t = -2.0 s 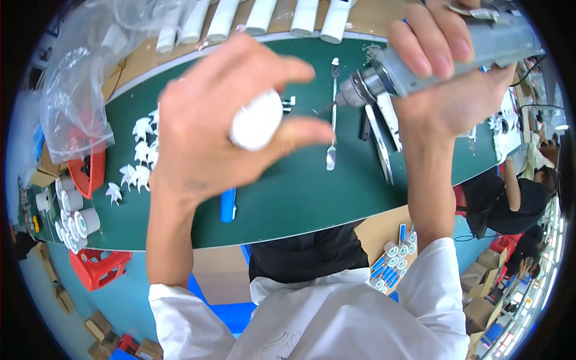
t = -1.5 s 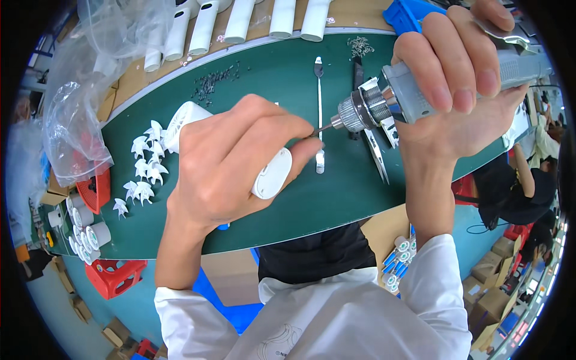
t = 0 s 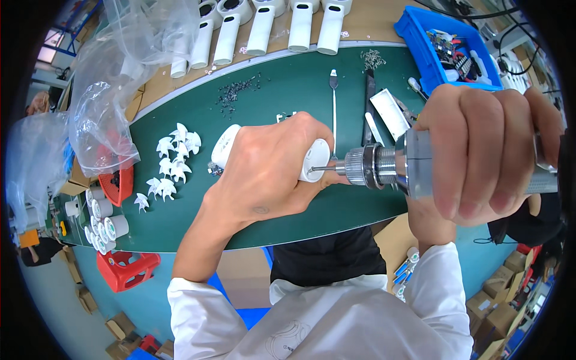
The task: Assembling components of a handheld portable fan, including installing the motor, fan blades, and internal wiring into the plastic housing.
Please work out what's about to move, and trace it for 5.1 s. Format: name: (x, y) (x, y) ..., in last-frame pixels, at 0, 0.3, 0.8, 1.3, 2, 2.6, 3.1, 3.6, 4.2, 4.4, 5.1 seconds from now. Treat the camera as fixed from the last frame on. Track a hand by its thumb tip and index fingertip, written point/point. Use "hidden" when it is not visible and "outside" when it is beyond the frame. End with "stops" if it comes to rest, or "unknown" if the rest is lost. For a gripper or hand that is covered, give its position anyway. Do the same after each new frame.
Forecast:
white handheld fan housing: (268, 155) (266, 154) (254, 155) (255, 152) (264, 158) (252, 147) (255, 152) (249, 157) (261, 159) (261, 155) (265, 160)
gray electric screwdriver: (459, 165) (455, 170) (475, 160) (476, 162) (467, 161) (481, 115) (465, 126) (476, 124) (481, 129) (487, 137) (484, 167)
left hand: (335, 172)/(324, 146) (332, 164)/(322, 143) (344, 188)/(308, 156) (339, 181)/(304, 150) (347, 187)/(320, 154) (324, 155)/(296, 142) (317, 160)/(310, 131) (322, 155)/(319, 148) (334, 161)/(324, 145) (339, 176)/(319, 144) (344, 183)/(319, 156)
right hand: (535, 148)/(539, 151) (532, 185)/(540, 171) (539, 188)/(554, 164) (542, 172)/(556, 162) (550, 191)/(549, 185) (545, 145)/(496, 82) (515, 135)/(444, 93) (549, 124)/(524, 82) (544, 134)/(535, 113) (554, 144)/(549, 120) (556, 188)/(551, 181)

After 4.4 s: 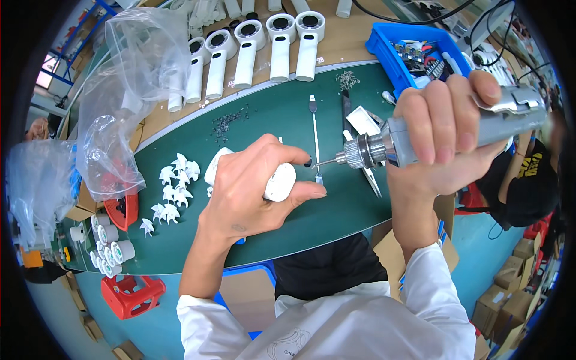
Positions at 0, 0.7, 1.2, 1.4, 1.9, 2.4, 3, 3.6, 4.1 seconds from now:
gray electric screwdriver: (441, 130) (430, 156) (423, 158) (423, 159) (420, 156) (432, 51) (413, 54) (414, 49) (412, 49)
left hand: (320, 188)/(298, 162) (325, 194)/(299, 172) (322, 193)/(297, 171) (321, 194)/(296, 172) (323, 190)/(298, 167) (296, 187)/(270, 148) (287, 172)/(258, 145) (289, 170)/(264, 148) (287, 167)/(266, 144)
right hand: (518, 118)/(494, 95) (521, 156)/(495, 148) (505, 150)/(463, 142) (506, 147)/(448, 157) (495, 151)/(446, 133) (451, 25)/(420, 19) (401, 26)/(391, 40) (395, 23)/(387, 33) (395, 23)/(392, 29)

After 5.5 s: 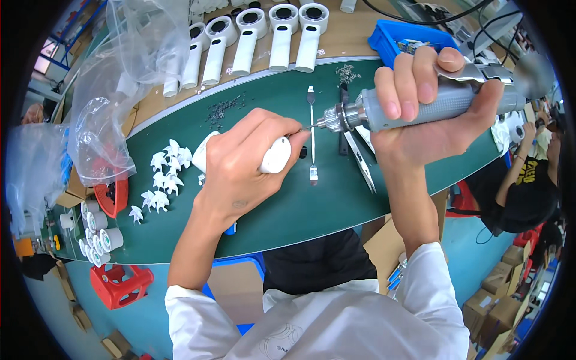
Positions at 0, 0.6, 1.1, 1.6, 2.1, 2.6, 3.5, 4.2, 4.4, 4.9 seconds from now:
white handheld fan housing: (243, 153) (268, 158) (278, 128) (287, 100) (255, 151) (257, 152) (254, 154) (245, 158) (241, 158) (247, 153)
gray electric screwdriver: (428, 101) (529, 127) (535, 130) (472, 90) (427, 107) (426, 115) (416, 133) (406, 137) (402, 136) (474, 118)
left hand: (301, 138)/(296, 128) (293, 141)/(299, 132) (335, 78)/(332, 68) (319, 92)/(323, 84) (305, 136)/(303, 133) (311, 138)/(306, 132) (324, 166)/(294, 135) (314, 164)/(288, 139) (313, 164)/(284, 140) (318, 159)/(293, 132)
right hand: (501, 97)/(458, 64) (456, 101)/(400, 66) (486, 62)/(459, 52) (512, 88)/(466, 43) (507, 116)/(455, 66) (508, 129)/(453, 70) (511, 174)/(461, 109) (490, 155)/(426, 126) (490, 152)/(425, 122) (494, 114)/(457, 57)

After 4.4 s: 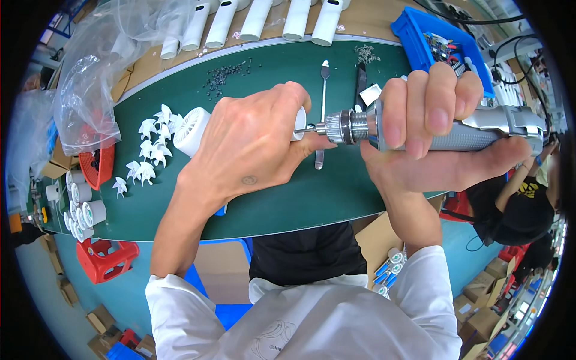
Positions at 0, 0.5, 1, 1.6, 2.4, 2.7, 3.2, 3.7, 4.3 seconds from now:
white handheld fan housing: (240, 129) (249, 122) (241, 146) (313, 20) (291, 79) (277, 64) (276, 79) (219, 355) (192, 357)
gray electric screwdriver: (436, 127) (542, 134) (491, 71) (492, 76) (492, 84) stops
left hand: (322, 144)/(294, 112) (332, 139)/(308, 102) (271, 141)/(279, 20) outside (296, 115)/(295, 74) (300, 109)/(273, 52) (292, 119)/(270, 61) unknown
right hand: (520, 164)/(475, 117) (525, 126)/(509, 58) (471, 65)/(474, 59) (441, 34)/(436, 24) (384, 7)/(346, 11) (303, 83)/(280, 69) (301, 89)/(278, 80) (315, 48)/(298, 48) (325, 35)/(305, 38)

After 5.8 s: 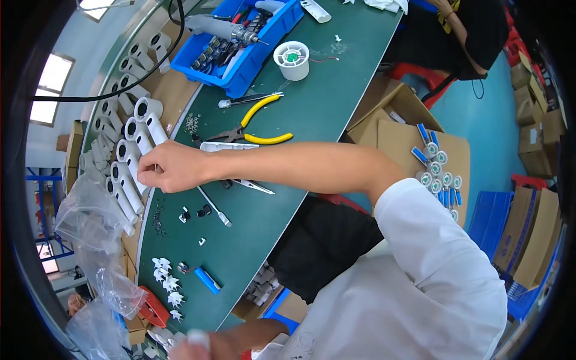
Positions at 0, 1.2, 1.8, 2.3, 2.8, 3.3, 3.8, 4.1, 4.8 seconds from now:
white handheld fan housing: (196, 342) (217, 339) (166, 347) (161, 211) (320, 262) (389, 347) (342, 240) (352, 320) (182, 208)
small white plastic switch slider: (202, 241) (202, 241) (202, 241) (202, 241) (202, 241) (202, 241) (202, 241) (185, 241) (139, 239)
left hand: outside outside (174, 356)/(153, 323) (185, 217)/(153, 215) (217, 214)/(201, 206) (235, 219)/(226, 210) (198, 242)/(192, 237) (191, 231)/(185, 228) (157, 240)/(145, 226)
right hand: (146, 183)/(147, 182) (148, 188)/(147, 186) (157, 216)/(163, 222) (160, 221)/(161, 215) (384, 333)/(370, 352) unknown

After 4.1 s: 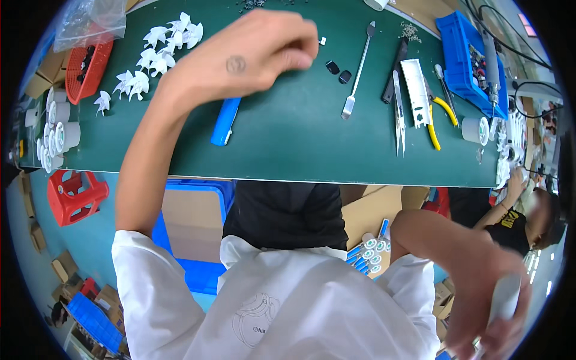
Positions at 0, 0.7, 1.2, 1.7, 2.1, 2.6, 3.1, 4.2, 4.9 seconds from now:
white handheld fan housing: (502, 306) (516, 171) (370, 13) (363, 13) (353, 13) (352, 17) (384, 25) (365, 19) (363, 15)
small white plastic switch slider: (303, 64) outside (349, 7) (359, 19) (361, 24) hidden hidden hidden hidden
left hand: (302, 62)/(302, 50) (357, 28)/(379, 6) (338, 19)/(343, 4) (341, 30)/(350, 10) (346, 34)/(352, 21) (347, 28)/(340, 17) (375, 31)/(355, 17) (348, 25)/(350, 17) (345, 22)/(346, 14)

